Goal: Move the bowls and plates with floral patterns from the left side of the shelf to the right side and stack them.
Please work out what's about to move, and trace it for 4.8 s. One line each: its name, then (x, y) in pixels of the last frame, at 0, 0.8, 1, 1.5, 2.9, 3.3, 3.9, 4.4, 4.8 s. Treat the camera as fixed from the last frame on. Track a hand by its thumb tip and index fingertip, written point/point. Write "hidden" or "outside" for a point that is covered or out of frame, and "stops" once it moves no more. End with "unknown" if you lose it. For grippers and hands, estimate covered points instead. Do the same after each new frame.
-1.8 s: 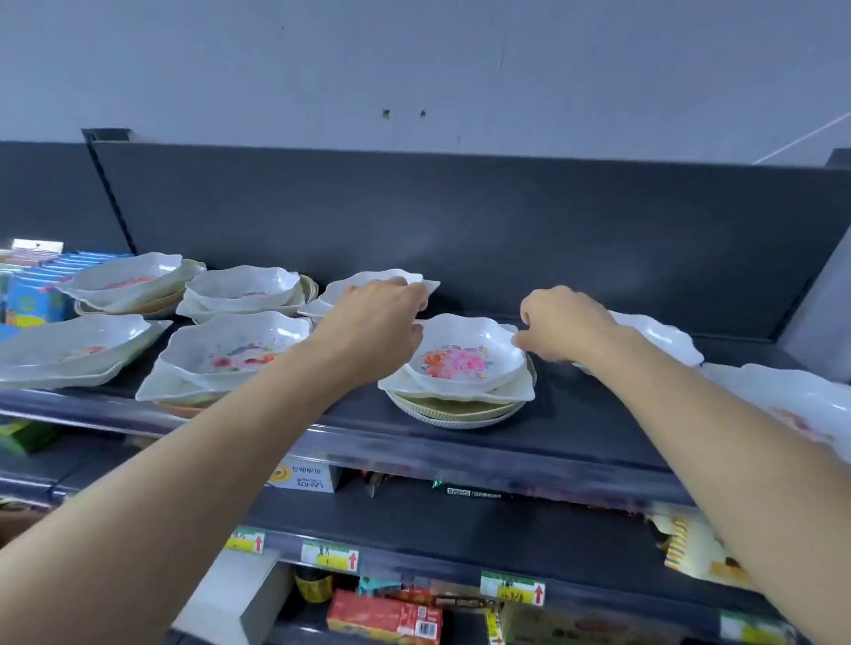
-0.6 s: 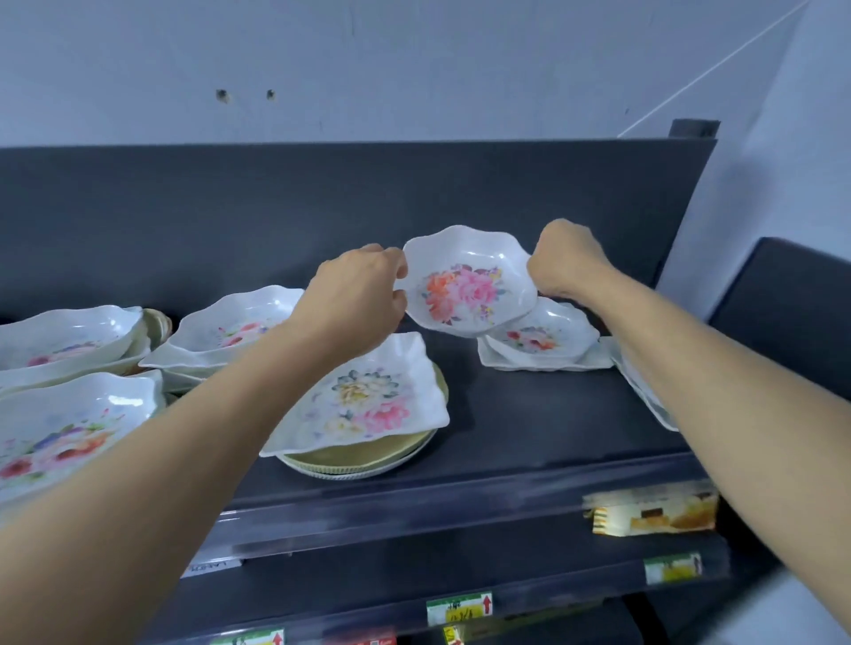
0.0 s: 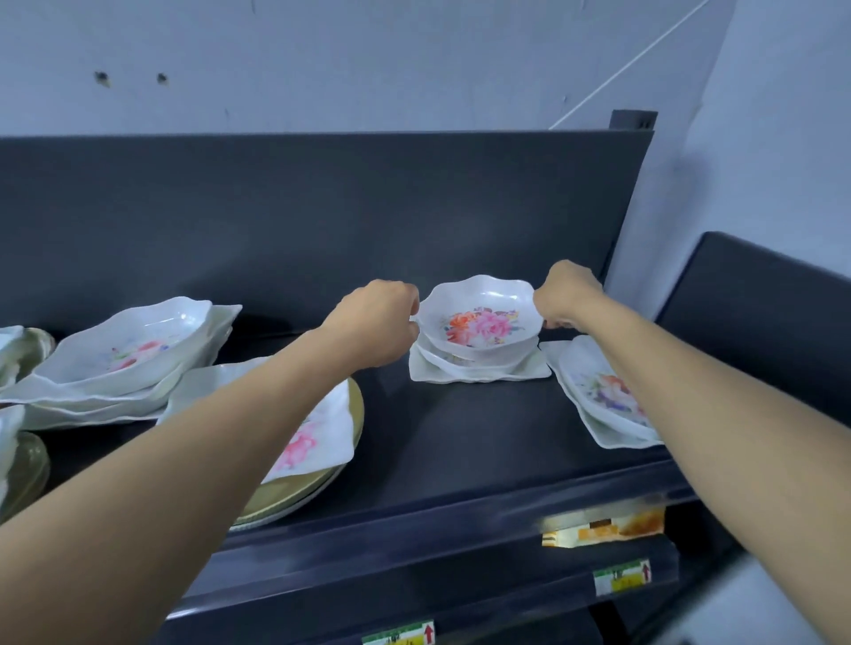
white scalloped bowl with pink and orange flowers: (479, 319) (476, 327) (475, 327) (476, 327) (633, 323) (640, 364) (639, 376) (677, 333) (699, 318)
white scalloped floral bowl: (477, 364) (477, 364) (477, 364) (479, 363) (632, 363) (636, 408) (640, 419) (674, 377) (695, 362)
white scalloped floral bowl: (609, 390) (609, 390) (609, 390) (609, 390) (609, 390) (609, 390) (638, 432) (667, 389) (689, 372)
square white plate with pink roses: (601, 428) (601, 428) (601, 428) (601, 428) (601, 428) (601, 428) (601, 428) (627, 397) (642, 389)
left hand: (409, 316)/(409, 309) (418, 328)/(419, 321) (417, 332)/(416, 325) (420, 332)/(421, 324) (520, 335)/(527, 331) (530, 354)/(539, 354) (559, 399)/(568, 397) (578, 401)/(578, 412) (589, 407)/(604, 398)
right hand: (559, 305)/(552, 311) (541, 321)/(536, 338) (540, 318)/(535, 331) (526, 330)/(532, 333) (709, 329)/(705, 329) (713, 368)/(711, 368) (713, 383)/(705, 383) (751, 345)/(741, 349) (782, 329)/(768, 334)

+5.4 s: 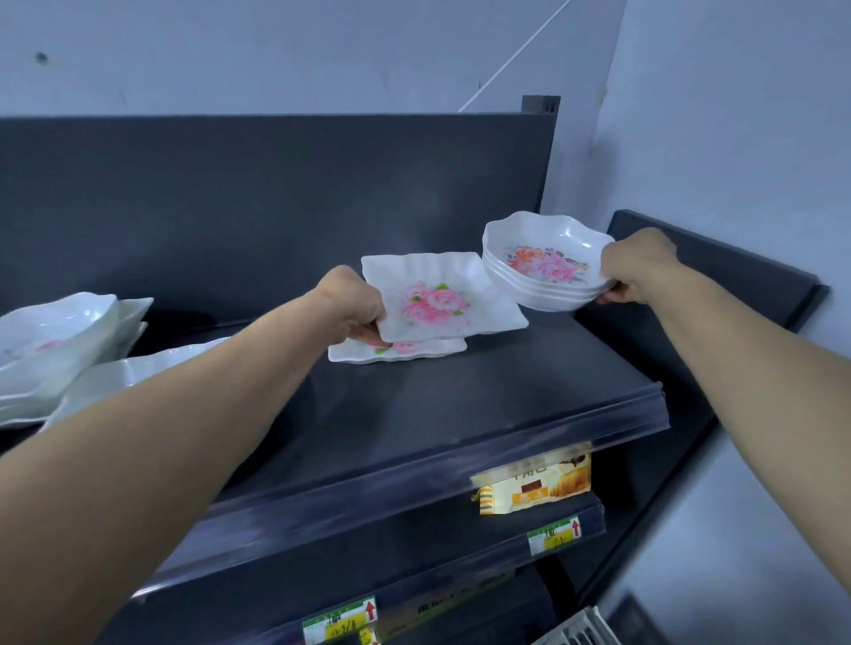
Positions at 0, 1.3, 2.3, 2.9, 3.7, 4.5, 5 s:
white scalloped bowl with pink and orange flowers: (548, 255) (498, 287) (345, 298) stops
white scalloped floral bowl: (540, 289) (499, 317) hidden hidden hidden hidden hidden
white scalloped floral bowl: (539, 302) (500, 327) hidden hidden hidden hidden hidden
square white plate with pink roses: (439, 299) (396, 317) (356, 325) (356, 325) (356, 325) (356, 325) hidden
square white plate with yellow and pink flowers: (133, 375) (133, 375) (133, 375) (152, 409) (220, 336) (377, 293) (408, 317)
white scalloped bowl with multicolored flowers: (47, 335) (47, 335) (47, 335) (47, 335) outside (146, 267) (262, 285)
left hand: (372, 324)/(376, 316) (321, 333)/(330, 330) (20, 352)/(10, 349) outside outside (41, 283)/(56, 286) (170, 287)/(180, 290)
right hand: (610, 272)/(601, 269) (555, 291)/(548, 291) (167, 328)/(204, 330) (271, 336)/(262, 343) (306, 279)/(286, 287) (464, 282)/(453, 287) (482, 317)/(470, 305)

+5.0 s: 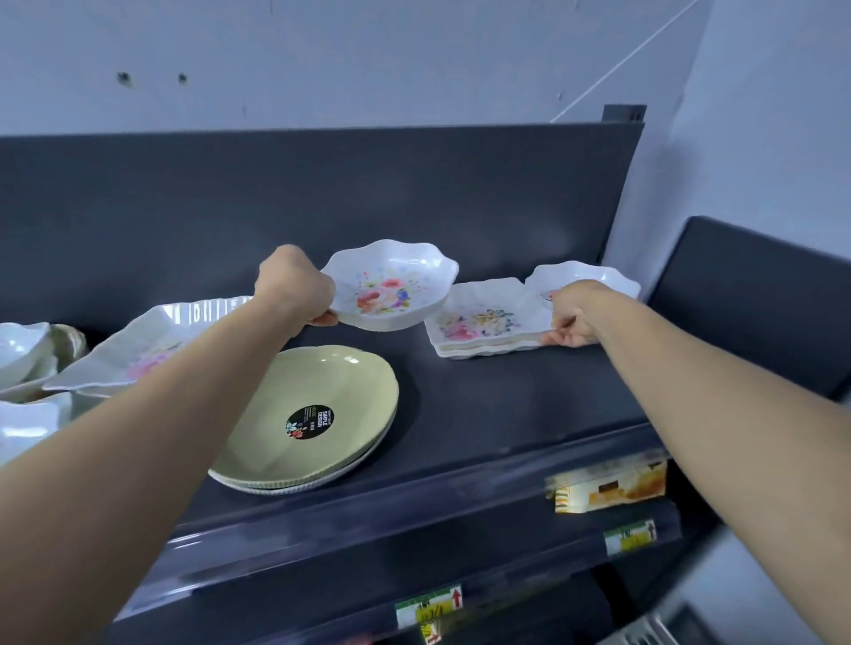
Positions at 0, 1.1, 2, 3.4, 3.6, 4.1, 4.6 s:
square white plate with yellow and pink flowers: (489, 318) (463, 313) stops
white scalloped bowl with multicolored flowers: (388, 285) (601, 265) (622, 269) stops
square white plate with yellow and pink flowers: (153, 348) (153, 348) (153, 348) (169, 348) (182, 344) (172, 309) (214, 297)
white scalloped bowl with multicolored flowers: (24, 426) (24, 426) (24, 426) (24, 426) (24, 426) outside outside
left hand: (302, 286)/(315, 288) (524, 259)/(541, 260) (474, 252)/(481, 247) outside outside outside outside
right hand: (572, 319)/(554, 307) (661, 238)/(669, 234) (543, 242)/(547, 243) (229, 328)/(232, 324) (239, 323)/(246, 298) (228, 278)/(235, 265) (276, 269)/(268, 274)

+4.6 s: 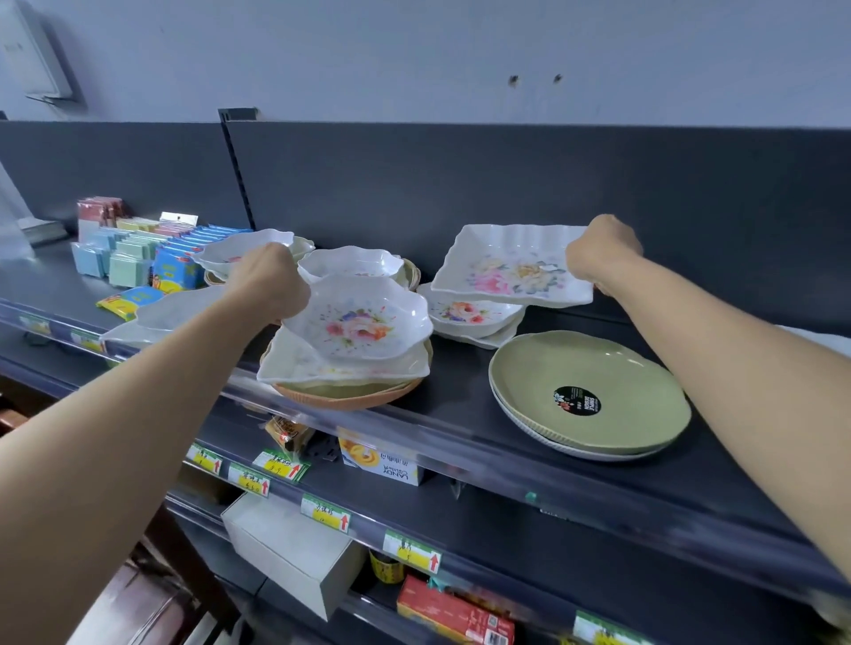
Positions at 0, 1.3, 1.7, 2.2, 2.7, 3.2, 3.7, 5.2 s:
square white plate with yellow and pink flowers: (516, 267) (800, 370) (782, 384) (741, 385) stops
white scalloped bowl with multicolored flowers: (358, 321) (731, 319) (751, 323) outside outside outside stops
square white plate with yellow and pink flowers: (343, 366) (343, 366) (343, 366) (343, 366) (343, 366) (343, 366) (343, 366) (348, 344)
left hand: (279, 284)/(281, 287) (626, 266)/(641, 268) (651, 267)/(658, 273) (828, 286)/outside outside outside (561, 288)/(557, 291) (278, 329)/(272, 337)
right hand: (594, 256)/(590, 259) outside outside outside outside outside (645, 301)/(654, 308) (520, 300)/(518, 297)

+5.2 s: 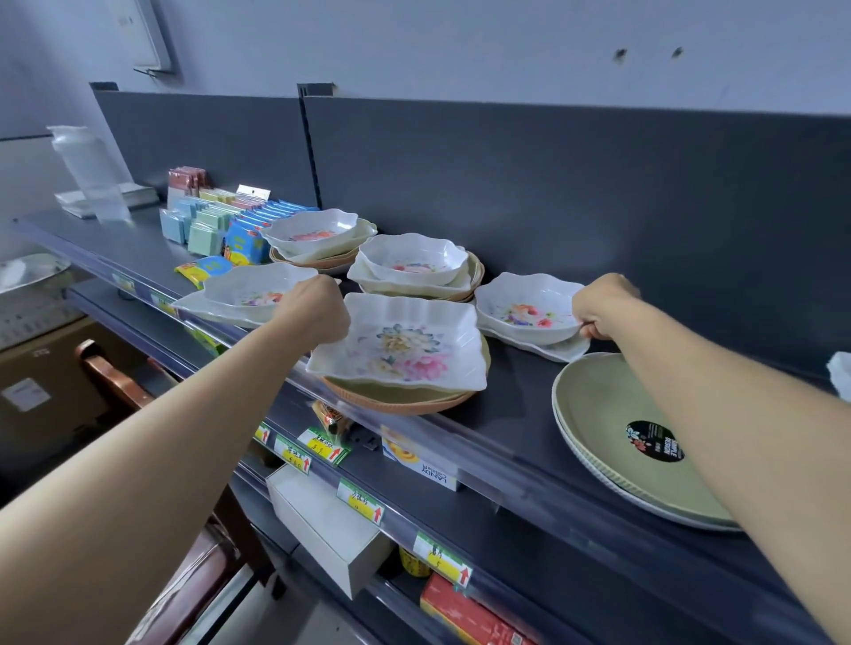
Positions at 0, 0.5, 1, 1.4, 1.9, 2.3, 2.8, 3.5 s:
square white plate with yellow and pink flowers: (402, 344) (416, 331) (604, 306) outside outside outside outside outside
white scalloped bowl with multicolored flowers: (531, 309) (549, 286) (795, 283) outside outside outside outside outside
square white plate with yellow and pink flowers: (552, 348) (552, 348) (552, 348) (552, 348) (552, 348) (552, 348) (552, 348) (526, 316)
left hand: (333, 318)/(325, 326) (337, 286)/(332, 296) (493, 255)/(498, 260) (722, 291)/(741, 295) outside (850, 370)/outside outside/(847, 352) (441, 274)/(432, 275)
right hand: (597, 312)/(594, 309) (623, 279)/(616, 290) outside outside outside outside outside (597, 308)/(604, 311)

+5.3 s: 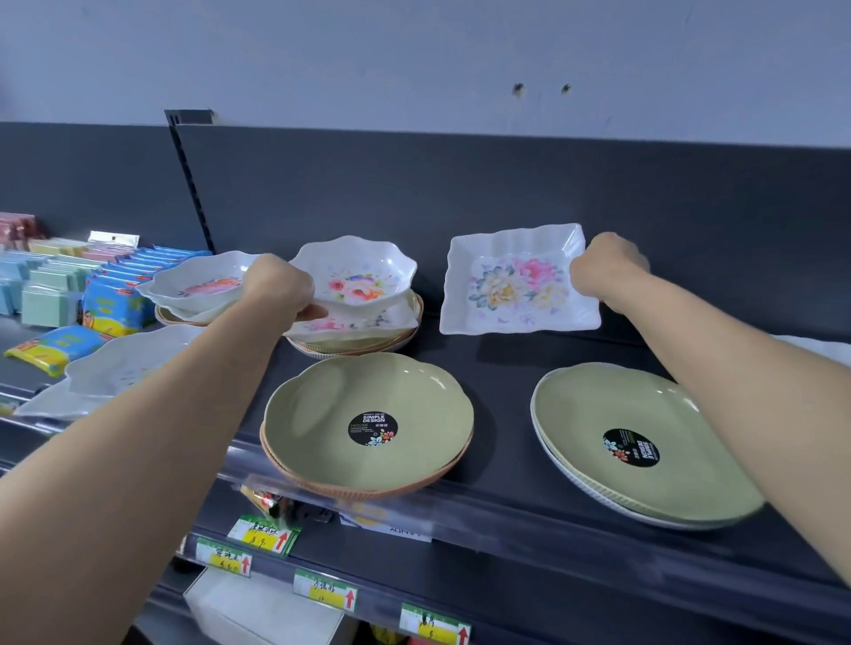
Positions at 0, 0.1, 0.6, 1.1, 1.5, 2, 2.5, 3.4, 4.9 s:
square white plate with yellow and pink flowers: (519, 282) (535, 282) (724, 293) outside outside (831, 378) (832, 400) (832, 400) hidden
white scalloped bowl with multicolored flowers: (352, 274) (370, 268) (535, 258) (681, 279) (703, 287) (729, 293) outside outside hidden
left hand: (296, 296)/(305, 305) (306, 280)/(319, 294) (473, 267)/(487, 267) (619, 281)/(627, 284) (650, 290)/(660, 292) (685, 293)/(692, 293) (811, 302)/(806, 306) outside (190, 332)/(194, 338)
right hand: (594, 271)/(596, 273) (614, 272)/(615, 274) outside outside outside outside outside outside (401, 316)/(404, 321)

